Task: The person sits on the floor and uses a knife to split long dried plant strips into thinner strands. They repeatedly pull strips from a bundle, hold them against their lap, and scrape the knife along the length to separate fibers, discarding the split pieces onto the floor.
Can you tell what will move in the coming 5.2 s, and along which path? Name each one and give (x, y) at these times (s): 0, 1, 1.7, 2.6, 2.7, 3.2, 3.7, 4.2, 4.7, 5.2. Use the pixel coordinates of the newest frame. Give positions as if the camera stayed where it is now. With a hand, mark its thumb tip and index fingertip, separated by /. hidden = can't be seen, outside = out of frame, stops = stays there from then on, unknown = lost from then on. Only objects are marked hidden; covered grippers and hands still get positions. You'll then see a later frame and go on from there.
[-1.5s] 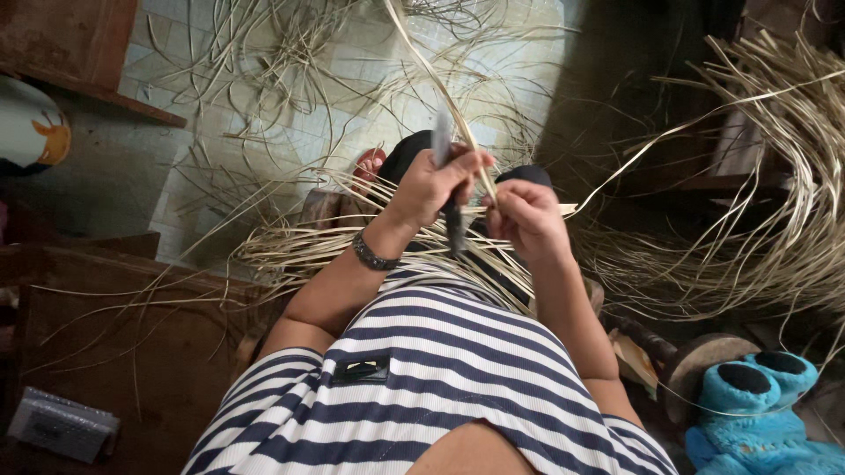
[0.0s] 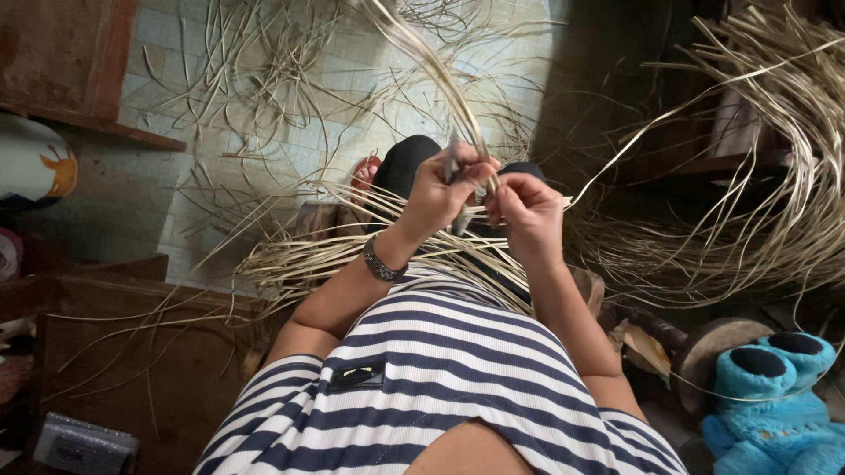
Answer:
black-handled knife: (456, 178) (450, 196) (437, 180) (430, 181) (437, 186) (437, 189) (436, 173) (466, 193) (436, 156) (274, 90)
small bunch of long plant strands: (459, 112) (452, 162) (449, 116) (458, 126) (465, 124) (451, 149) (466, 135) (410, 145) (465, 190) (553, 151)
left hand: (496, 170)/(493, 169) (468, 176)/(479, 175) (478, 168)/(477, 173) (464, 165)/(465, 172) (475, 173)/(473, 176) (473, 180)/(466, 184) (459, 166)/(460, 188) (500, 175)/(470, 188) (462, 137)/(439, 144) (279, 38)/(268, 55)
right hand: (497, 188)/(493, 184) (480, 186)/(477, 176) (488, 202)/(481, 210) (488, 192)/(479, 198) (487, 190)/(480, 193) (476, 191)/(476, 194) (490, 173)/(480, 187) (479, 208)/(489, 215) (482, 228)/(480, 250) (566, 217)/(563, 240)

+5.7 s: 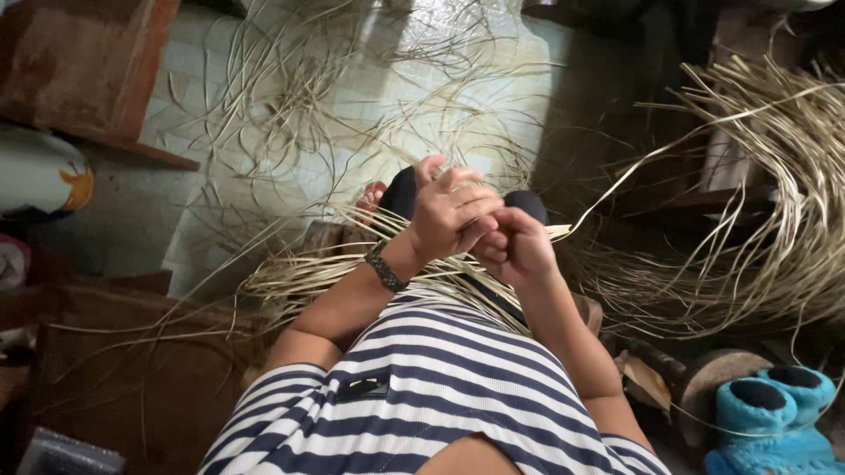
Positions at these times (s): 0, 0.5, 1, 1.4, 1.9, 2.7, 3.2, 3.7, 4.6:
black-handled knife: (365, 147) (452, 187) (372, 131) (298, 149) (487, 211) (407, 157) (286, 120) (463, 212) (428, 156)
small bunch of long plant strands: (456, 165) (465, 201) (474, 180) (586, 137) (498, 198) (488, 210) (591, 230) (484, 192) (492, 194)
left hand: (499, 222)/(499, 208) (478, 169)/(460, 182) (374, 94)/(370, 109) (297, 96)/(296, 117) (522, 190)/(505, 192) (422, 118)/(408, 140) (289, 81)/(276, 102) (488, 202)/(497, 185) (437, 127)/(439, 141)
right hand: (499, 212)/(495, 226) (494, 217)/(493, 230) (568, 246)/(579, 266) (581, 215)/(568, 214) (500, 218)/(504, 226) (558, 276)/(544, 280) (730, 312)/(714, 309) (501, 202)/(490, 209) (544, 234)/(554, 250)

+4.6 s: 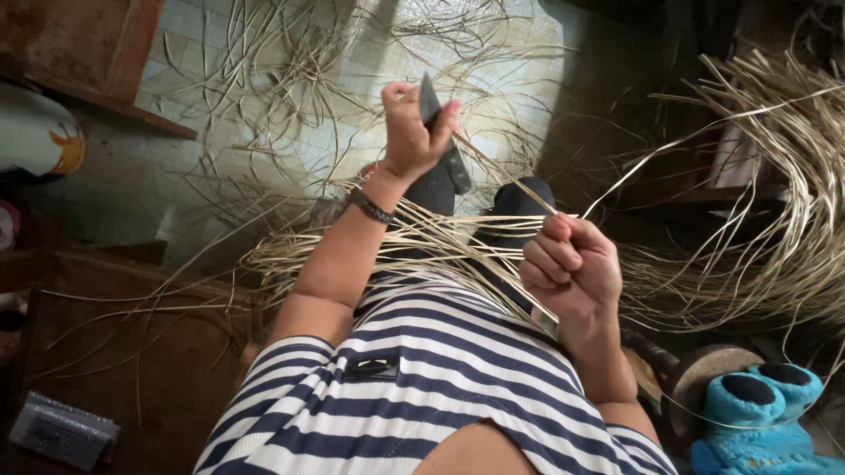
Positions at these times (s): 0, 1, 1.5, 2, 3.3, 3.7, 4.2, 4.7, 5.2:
black-handled knife: (442, 135) (500, 193) (442, 150) (292, 109) (467, 244) (448, 214) (426, 180) (406, 150) (327, 102)
small bunch of long plant strands: (508, 178) (509, 188) (518, 194) (594, 205) (466, 194) (460, 212) (463, 207) (469, 195) (507, 188)
left hand: (454, 105)/(454, 119) (536, 183)/(506, 191) (469, 117)/(445, 136) (293, 37)/(267, 66) (496, 263)/(510, 223) (498, 237)/(483, 233) (495, 223)/(483, 229) (425, 129)/(399, 120) (322, 60)/(337, 87)
right hand: (560, 221)/(571, 239) (514, 215)/(522, 224) (576, 254)/(569, 260) (720, 283)/(709, 306) (504, 227)/(493, 242) (487, 235)/(479, 250) (484, 232)/(482, 249) (525, 238)/(532, 259) (666, 281)/(666, 310)

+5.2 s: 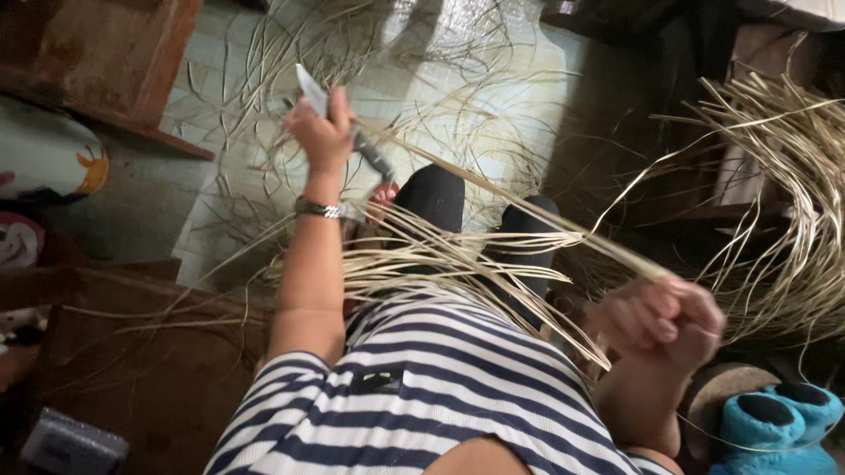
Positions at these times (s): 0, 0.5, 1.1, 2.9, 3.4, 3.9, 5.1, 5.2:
black-handled knife: (343, 124) (419, 226) (510, 215) (435, 156) (420, 156) (502, 209) (473, 221) (464, 214)
small bunch of long plant strands: (515, 201) (560, 168) (532, 173) (596, 237) (626, 238) (648, 199) (488, 220) (485, 225)
left hand: (340, 85)/(352, 110) (432, 179)/(444, 229) (522, 229)/(523, 239) (455, 131)/(436, 152) (438, 122)/(418, 140) (503, 197)/(494, 205) (504, 202)/(473, 209) (493, 194)/(466, 203)
right hand: (672, 287)/(673, 314) (566, 217)/(554, 221) (548, 225)/(545, 231) (742, 320)/(804, 355) (837, 372)/outside (518, 215)/(555, 166) (492, 234)/(491, 246) (497, 237)/(491, 251)

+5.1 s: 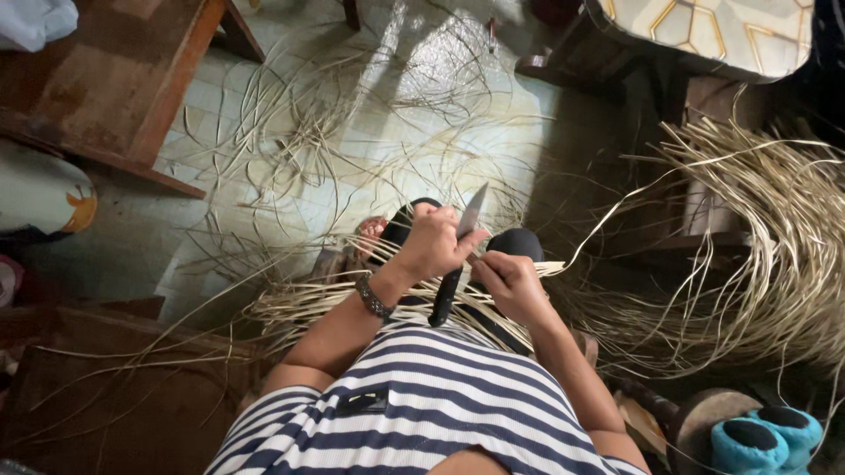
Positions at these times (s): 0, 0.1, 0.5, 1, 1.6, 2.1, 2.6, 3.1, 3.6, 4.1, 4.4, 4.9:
black-handled knife: (458, 255) (450, 248) (414, 213) (294, 149) hidden hidden (444, 223) (337, 140) (285, 170) (497, 239) (487, 241) (424, 200)
small bunch of long plant strands: (473, 253) (470, 258) (471, 248) (460, 226) (521, 227) (487, 266) (485, 242) (492, 214) (588, 196) (516, 242) (501, 244) (494, 241)
left hand: (487, 236)/(458, 243) (476, 229)/(452, 238) (438, 193)/(416, 206) (305, 120)/(291, 151) (398, 168)/(395, 165) (495, 263)/(496, 254) (471, 212)/(453, 224) (337, 117)/(325, 123) (278, 110)/(276, 125) (526, 229)/(502, 235) (514, 228)/(480, 237) (445, 178)/(431, 202)
right hand: (476, 266)/(476, 278) (481, 269)/(476, 282) (520, 285)/(512, 305) (614, 301)/(637, 327) (534, 227)/(524, 235) (494, 255)/(487, 268) (501, 257)/(499, 266) (618, 285)/(625, 297) (594, 253)/(591, 275) (510, 263)/(514, 269) (497, 268)/(503, 270) (549, 282)/(535, 295)

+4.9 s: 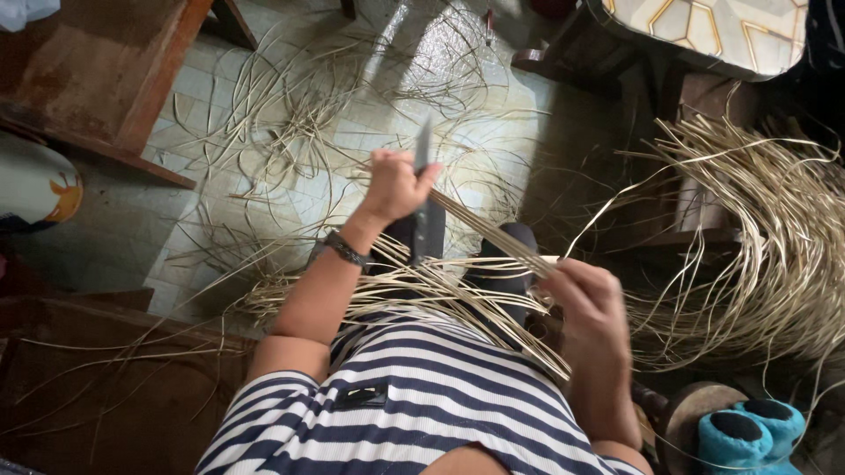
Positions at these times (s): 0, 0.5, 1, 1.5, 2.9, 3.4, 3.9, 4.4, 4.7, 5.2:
black-handled knife: (421, 191) (315, 149) (391, 187) hidden (306, 175) (469, 245) (430, 210) (365, 179) (376, 178) (395, 178)
small bunch of long plant strands: (491, 234) (559, 248) (507, 205) (479, 265) (569, 186) (572, 243) (480, 239) (544, 243) (477, 222) (505, 227)
left hand: (443, 170)/(428, 194) (321, 121)/(318, 153) (408, 168)/(401, 159) (482, 258)/(489, 246) (317, 126)/(305, 144) (497, 235)/(478, 235) (456, 192)/(434, 208) (381, 146)/(364, 179) (475, 204)/(457, 219) (511, 227)/(488, 232)
right hand: (546, 275)/(532, 288) (799, 356)/(779, 379) (524, 230)/(517, 234) (478, 249)/(473, 260) (596, 252)/(600, 258) (482, 268)/(492, 263) (519, 276)/(515, 287) (710, 305)/(705, 297) (535, 255)/(563, 208) (485, 259)/(491, 264)

